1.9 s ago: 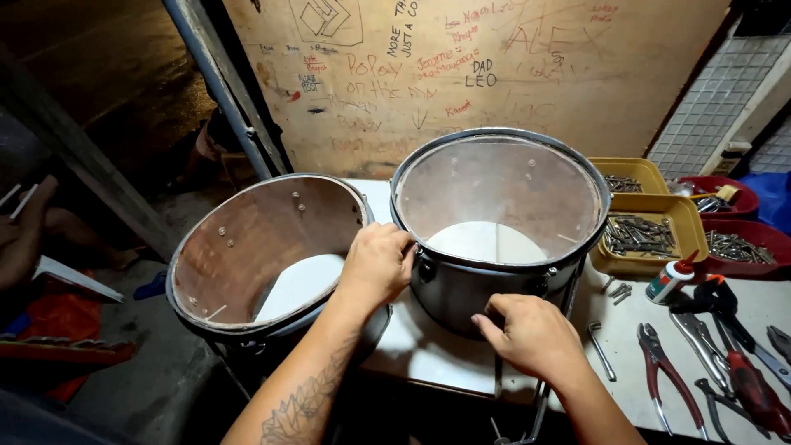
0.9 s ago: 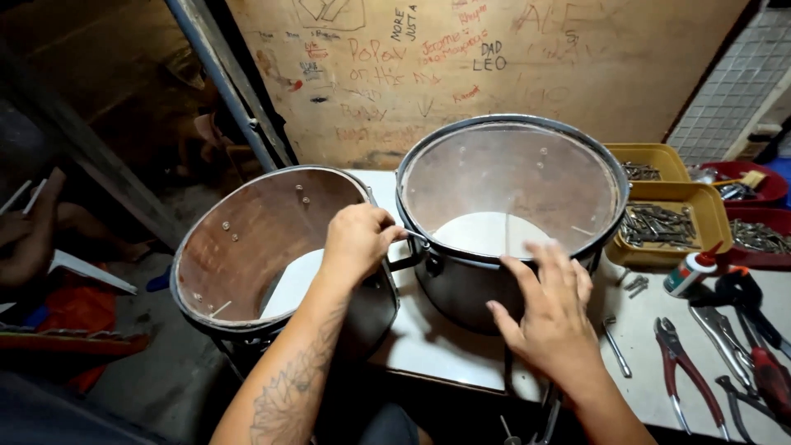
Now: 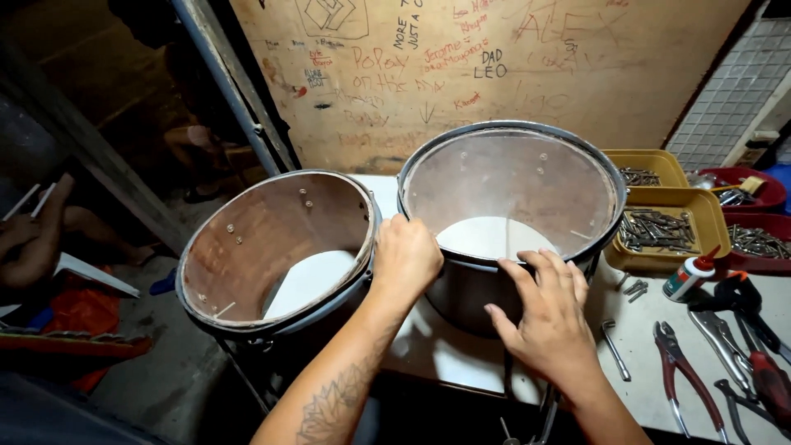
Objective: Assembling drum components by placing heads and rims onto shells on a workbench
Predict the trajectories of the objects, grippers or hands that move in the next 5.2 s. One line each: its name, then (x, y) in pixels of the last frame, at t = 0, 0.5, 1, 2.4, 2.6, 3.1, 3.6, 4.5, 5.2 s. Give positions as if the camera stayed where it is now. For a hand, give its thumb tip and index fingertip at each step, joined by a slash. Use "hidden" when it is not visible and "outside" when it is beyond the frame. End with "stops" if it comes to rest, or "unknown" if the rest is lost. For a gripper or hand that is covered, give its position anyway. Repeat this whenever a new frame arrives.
small metal socket wrench (drum key): hidden hidden (415, 252) (440, 230) (444, 233) (434, 250) (410, 250) hidden hidden
left hand: (423, 236)/(416, 239) (448, 252)/(456, 250) (410, 260)/(420, 248) (432, 236)/(442, 226) (437, 245)/(447, 231) (455, 251)/(448, 252) (407, 258)/(415, 232) (377, 210)/(365, 214) (328, 203)/(320, 212)
right hand: (491, 309)/(506, 264) (493, 308)/(505, 264) (495, 309)/(502, 263) (489, 308)/(504, 262) (492, 308)/(507, 266) (494, 312)/(505, 264) (497, 312)/(505, 263) (492, 288)/(504, 262) (415, 225)/(430, 227)

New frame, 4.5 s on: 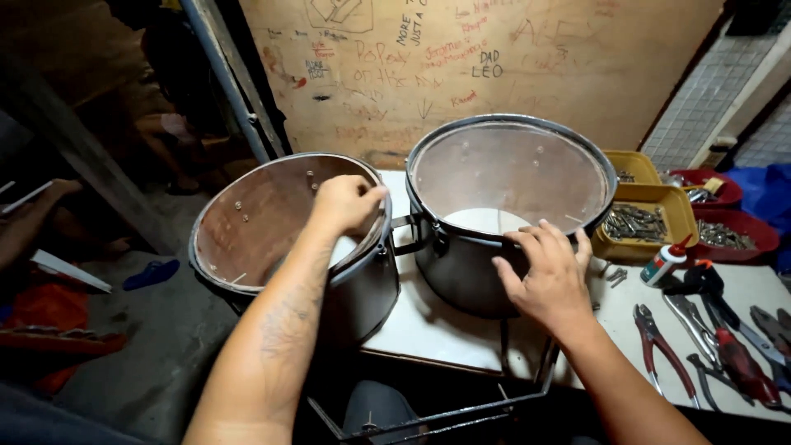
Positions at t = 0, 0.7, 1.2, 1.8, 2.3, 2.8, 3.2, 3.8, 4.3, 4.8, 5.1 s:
left hand: (386, 190)/(373, 195) (336, 184)/(325, 194) (330, 211)/(326, 208) (324, 214)/(324, 211) (340, 220)/(338, 214) (348, 236)/(341, 232) (353, 239)/(344, 234) (354, 243)/(348, 238) (356, 223)/(351, 224) (433, 198)/(411, 202) (426, 203)/(428, 203)
right hand: (497, 261)/(509, 237) (423, 205)/(436, 208) (427, 209)/(436, 216) (429, 201)/(437, 206) (443, 228)/(427, 214) (440, 228)/(430, 213) (436, 229)/(436, 217) (432, 225)/(437, 217) (426, 228)/(429, 215) (506, 269)/(511, 230) (497, 272)/(511, 229)

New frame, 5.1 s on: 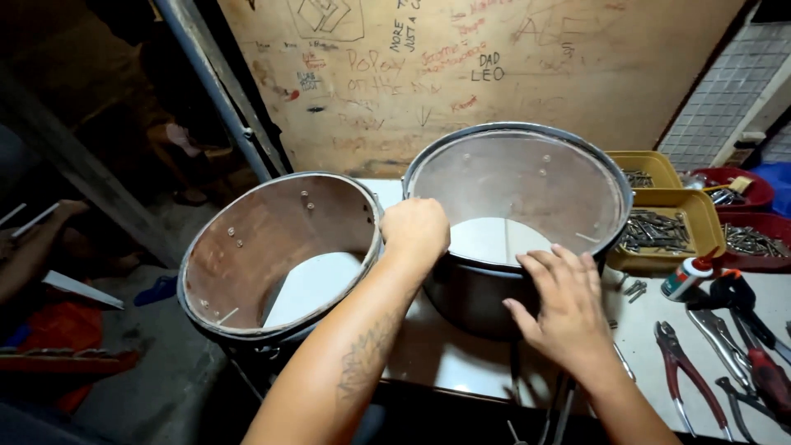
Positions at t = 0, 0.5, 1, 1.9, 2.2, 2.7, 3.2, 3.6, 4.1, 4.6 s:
small metal socket wrench (drum key): hidden hidden hidden (460, 241) (456, 252) (445, 257) (431, 257) (425, 243) hidden hidden
left hand: (429, 230)/(432, 228) (431, 218)/(427, 226) (456, 239)/(444, 241) (481, 295)/(464, 244) (482, 290)/(466, 259) (468, 275)/(454, 268) (434, 269)/(427, 238) (417, 256)/(425, 239) (437, 237)/(437, 243) (413, 232)/(416, 230)

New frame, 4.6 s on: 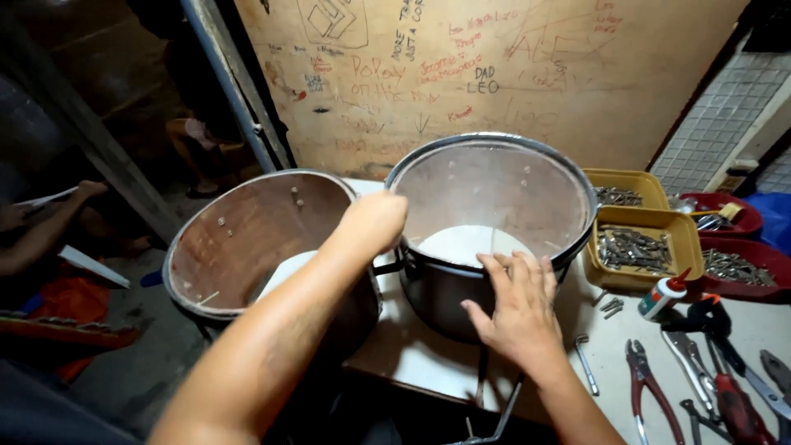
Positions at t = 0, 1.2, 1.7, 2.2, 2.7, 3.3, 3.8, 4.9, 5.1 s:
left hand: (384, 227)/(388, 226) (390, 241)/(389, 235) (369, 216)/(386, 213) (371, 223)/(375, 221) (373, 223)/(376, 221) (350, 209)/(351, 207) (347, 214)/(345, 216) (350, 218)/(351, 217) (360, 213)/(368, 203)
right hand: (466, 308)/(482, 258) (461, 270)/(471, 256) (385, 232)/(408, 243) (392, 231)/(404, 240) (394, 224)/(408, 238) (393, 227)/(408, 236) (398, 230)/(411, 243) (401, 228)/(419, 241) (462, 243)/(474, 245)

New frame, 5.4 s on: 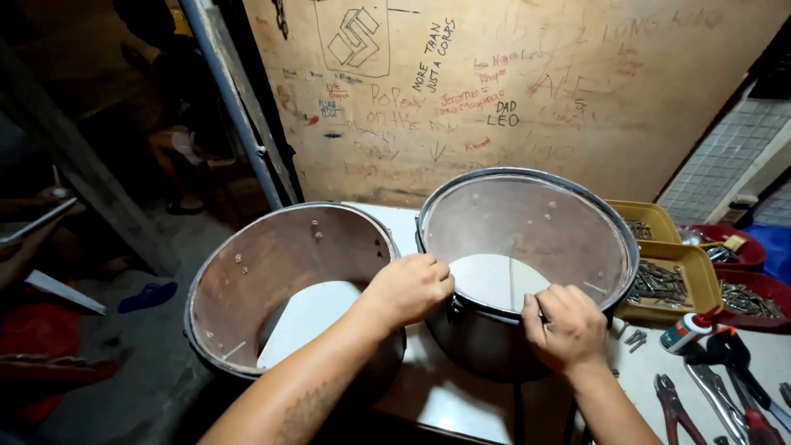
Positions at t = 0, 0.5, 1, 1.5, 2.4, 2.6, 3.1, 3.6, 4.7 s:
left hand: (438, 285)/(437, 288) (444, 294)/(429, 306) (453, 299)/(436, 311) (444, 313)/(450, 274) (442, 309)/(450, 299) (433, 303)/(444, 299) (429, 309)/(410, 258) (395, 253)/(375, 277) (403, 274)/(392, 284)
right hand: (529, 294)/(541, 312) (530, 299)/(543, 318) (533, 303)/(549, 322) (532, 307)/(546, 322) (532, 303)/(546, 321) (532, 303)/(545, 321) (447, 311)/(436, 293) (446, 310)/(452, 275) (436, 279)/(455, 287)

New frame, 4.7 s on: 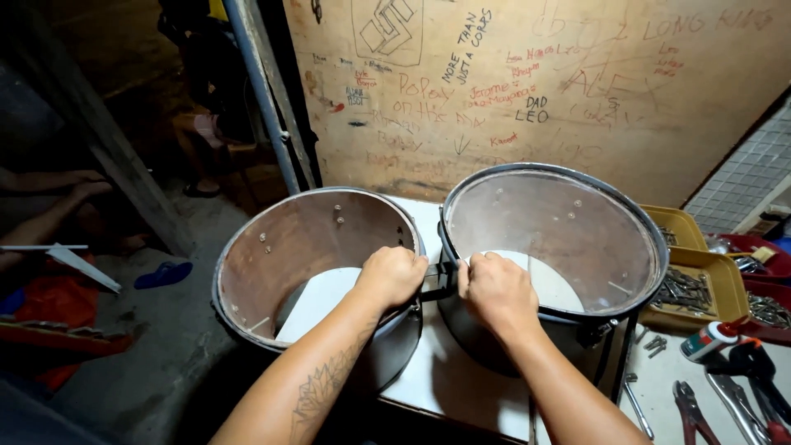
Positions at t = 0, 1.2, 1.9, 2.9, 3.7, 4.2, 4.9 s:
left hand: (427, 261)/(414, 271) (414, 256)/(402, 257) (397, 253)/(400, 237) (392, 258)/(400, 246) (392, 256)/(401, 245) stops
right hand: (460, 267)/(478, 277) (455, 281)/(452, 273) (461, 275)/(454, 258) stops

